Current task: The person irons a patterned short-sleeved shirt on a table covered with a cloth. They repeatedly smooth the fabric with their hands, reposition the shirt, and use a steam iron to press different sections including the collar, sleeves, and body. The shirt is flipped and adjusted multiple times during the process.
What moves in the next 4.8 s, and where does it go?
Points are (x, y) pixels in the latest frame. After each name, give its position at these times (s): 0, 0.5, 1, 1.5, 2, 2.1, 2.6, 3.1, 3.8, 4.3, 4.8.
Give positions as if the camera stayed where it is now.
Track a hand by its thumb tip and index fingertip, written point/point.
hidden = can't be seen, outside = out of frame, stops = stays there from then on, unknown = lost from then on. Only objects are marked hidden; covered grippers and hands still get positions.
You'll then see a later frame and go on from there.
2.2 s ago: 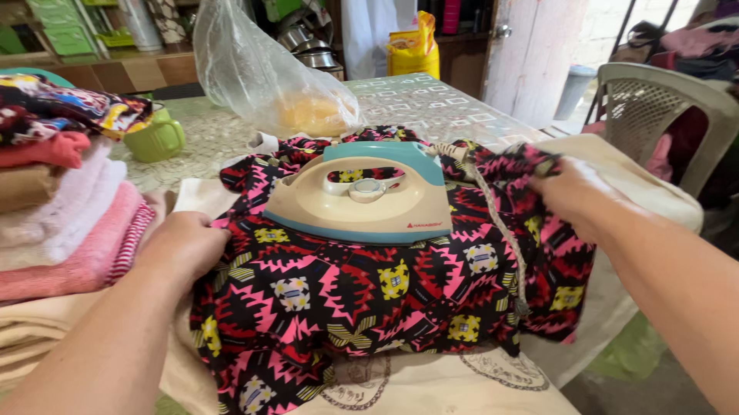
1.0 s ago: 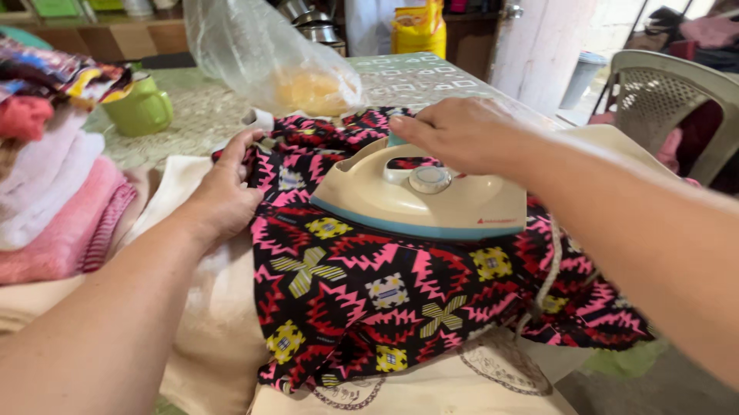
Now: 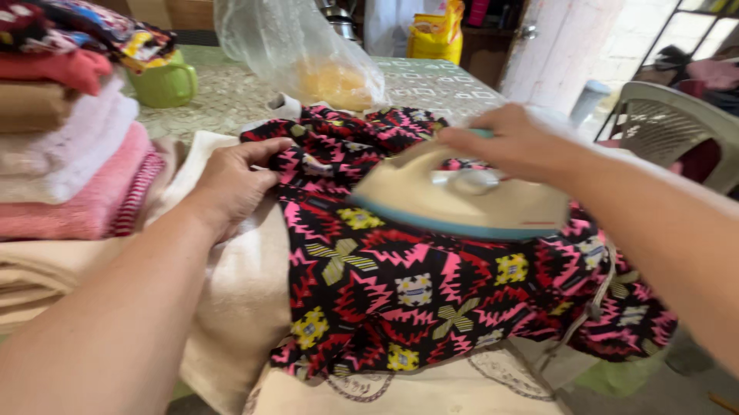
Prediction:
black, pink and yellow patterned shirt: (421, 259) (408, 255) (427, 254) (443, 252) (448, 249) (442, 248) (439, 230) (428, 215) (441, 233) stops
cream and teal iron: (468, 194) (492, 188) (444, 190) (405, 189) (405, 189) (405, 189) (405, 189) (404, 156) (480, 177) (423, 179) (467, 190)
left hand: (282, 178)/(295, 143) (279, 186)/(294, 151) (281, 179)/(289, 146) (289, 179)/(292, 156) (284, 169)/(297, 162) (284, 166)/(301, 155) (289, 132)/(304, 130) (323, 189)/(288, 160) (297, 182)/(282, 156) (272, 166)/(255, 148) (238, 151)/(233, 143)
right hand: (445, 140)/(457, 151) (465, 139)/(489, 150) (412, 134)/(437, 151) (504, 169)/(529, 181) (510, 160)/(509, 166) (505, 159)/(508, 156) (499, 134)/(497, 131) (382, 90)/(408, 115) (461, 116)/(482, 134) (397, 121)/(422, 133) (446, 130)/(457, 144)

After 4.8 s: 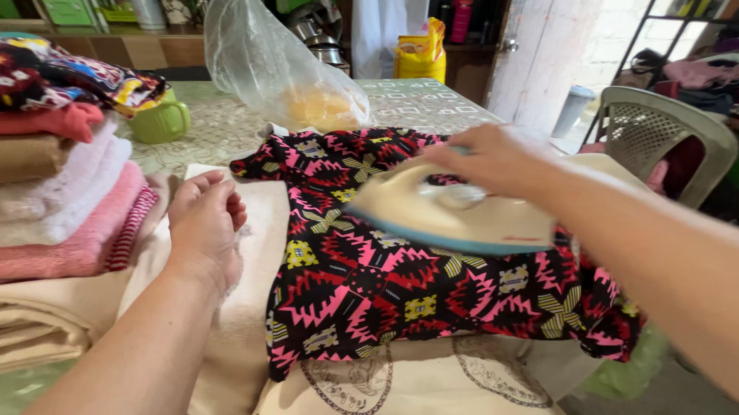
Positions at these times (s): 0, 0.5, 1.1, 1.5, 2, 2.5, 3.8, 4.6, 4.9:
cream and teal iron: (456, 207) (465, 203) (400, 227) (461, 200) (417, 200) (460, 190) (516, 195) (521, 204) (486, 222)
left hand: (229, 185)/(224, 177) (222, 186)/(215, 176) (226, 188)/(221, 176) (224, 189)/(221, 177) (234, 190)/(230, 177) (232, 194)/(233, 182) (234, 189)/(232, 179) (244, 194)/(247, 185) (252, 194)/(255, 186)
right hand: (426, 154)/(441, 165) (435, 155)/(445, 158) (369, 184)/(391, 182) (437, 156)/(442, 161) (380, 155)/(407, 160) (426, 142)/(447, 154) (486, 144)/(513, 157) (492, 151)/(512, 162) (443, 174)/(464, 178)

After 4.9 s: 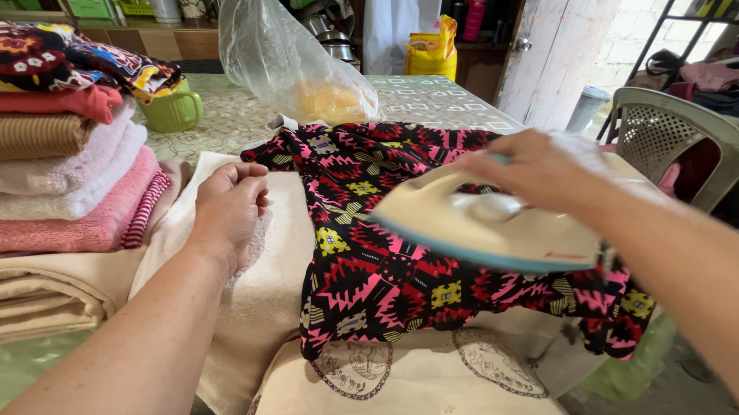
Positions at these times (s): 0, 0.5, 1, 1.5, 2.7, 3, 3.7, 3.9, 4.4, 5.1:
black, pink and yellow patterned shirt: (421, 259) (421, 259) (461, 218) (427, 228) (407, 231) (407, 231) (403, 230) (437, 219) (463, 227) (404, 255)
cream and teal iron: (491, 217) (477, 208) (566, 199) (506, 204) (493, 200) (404, 214) (515, 211) (607, 208) (634, 205) (483, 216)
left hand: (264, 182)/(267, 174) (296, 179)/(294, 187) (350, 209)/(363, 179) (291, 181)/(271, 145) (221, 200)/(225, 197) (210, 185)/(218, 192) (291, 178)/(274, 185) (332, 165)/(302, 181) (396, 192)/(382, 186) (318, 193)/(302, 185)
right hand: (451, 166)/(470, 171) (451, 160)/(461, 165) (552, 156)/(568, 159) (481, 161)/(501, 168) (465, 165)/(483, 167) (369, 181)/(395, 163) (484, 168)/(506, 166) (587, 155)/(613, 156) (621, 156)/(656, 145) (462, 162)/(480, 169)

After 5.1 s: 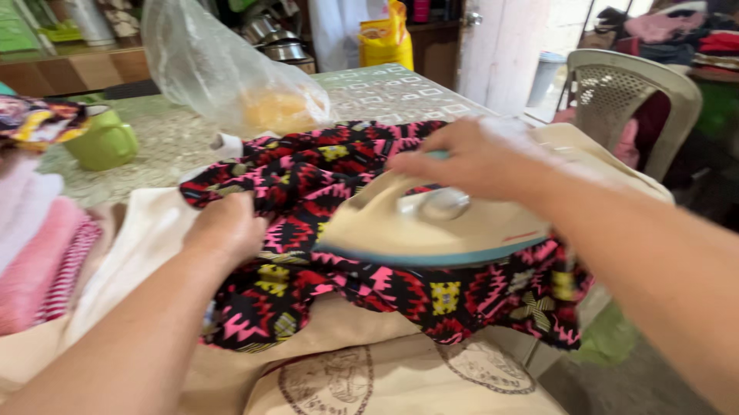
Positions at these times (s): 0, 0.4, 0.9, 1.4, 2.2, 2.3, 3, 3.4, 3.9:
black, pink and yellow patterned shirt: (364, 271) (377, 248) (352, 237) (367, 242) (352, 218) (344, 216) (357, 204) (352, 217) (346, 220)
cream and teal iron: (439, 219) (474, 198) (608, 170) (594, 155) (594, 155) (594, 155) (594, 155) (594, 155) (604, 167)
left hand: (267, 218)/(251, 211) (259, 220)/(254, 200) (147, 193)/(168, 200) (267, 233)/(259, 222) (199, 207)/(188, 175) (197, 208)/(181, 171) (222, 259)/(237, 215) (167, 293)/(201, 283) (313, 247)/(303, 237)
right hand: (399, 171)/(425, 172) (439, 155)/(467, 163) (583, 136)/(618, 117) (497, 171)/(520, 153) (438, 138)/(445, 126) (434, 139)/(446, 122) (524, 199)/(530, 176) (559, 221)/(542, 206) (583, 139)/(596, 109)

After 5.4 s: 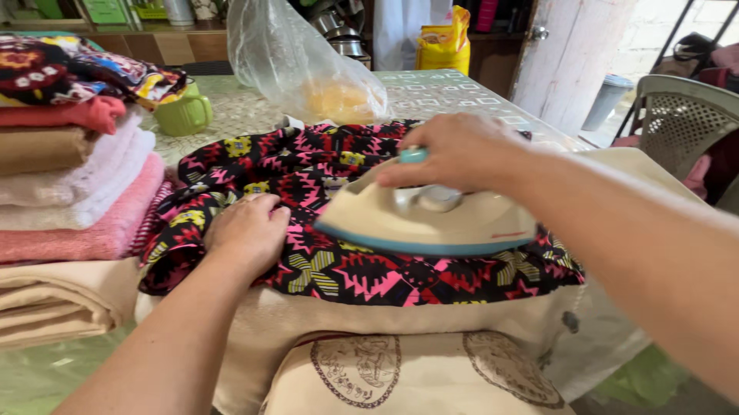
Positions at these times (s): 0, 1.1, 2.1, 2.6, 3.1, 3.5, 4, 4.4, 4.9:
black, pink and yellow patterned shirt: (323, 207) (323, 207) (323, 207) (323, 207) (323, 207) (323, 207) (374, 207) (372, 219) (347, 206)
cream and teal iron: (431, 210) (462, 215) (445, 225) (649, 209) (441, 225) (619, 202) (656, 178) stops
left hand: (284, 207)/(274, 201) (281, 208)/(268, 194) (285, 209)/(272, 196) (285, 209)/(272, 196) (283, 209)/(272, 196) (281, 210)/(268, 195) (289, 208)/(272, 183) (284, 200)/(263, 172) (266, 190)/(253, 177)
right hand: (385, 185)/(410, 160) (417, 195)/(439, 169) (398, 209)/(417, 171) (601, 175)/(628, 161) (394, 208)/(421, 181) (575, 168)/(600, 161) (543, 165)/(551, 139) (504, 183)/(505, 185) (498, 164)/(524, 122)

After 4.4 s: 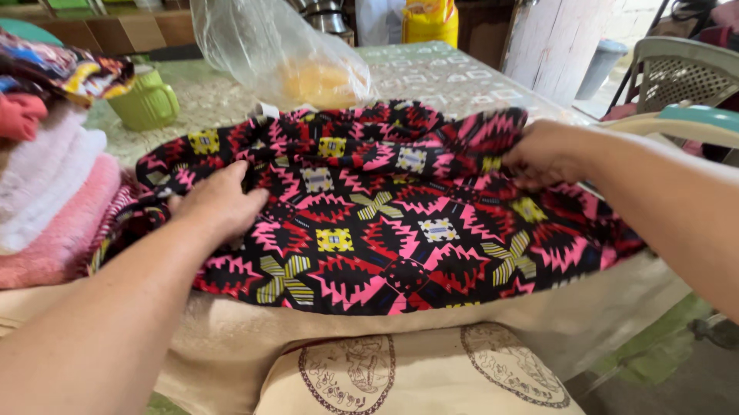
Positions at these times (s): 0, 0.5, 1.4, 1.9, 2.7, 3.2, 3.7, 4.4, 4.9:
black, pink and yellow patterned shirt: (364, 207) (336, 195) (359, 169) (320, 182) stops
cream and teal iron: (681, 138) (681, 138) (693, 137) (528, 177) (474, 187) (512, 173) (532, 183) (616, 159) (502, 181)
left hand: (266, 193)/(242, 162) (246, 183)/(232, 169) (376, 206)/(373, 207) (274, 211)/(265, 198) (253, 212)/(244, 193) stops
right hand: (505, 161)/(507, 163) (499, 140)/(526, 92) (677, 104)/(700, 64) (484, 125)/(501, 128) (427, 139)/(440, 137) (476, 128)/(487, 131) (479, 130)/(499, 136) (572, 112)/(590, 119) (462, 135)/(479, 139)

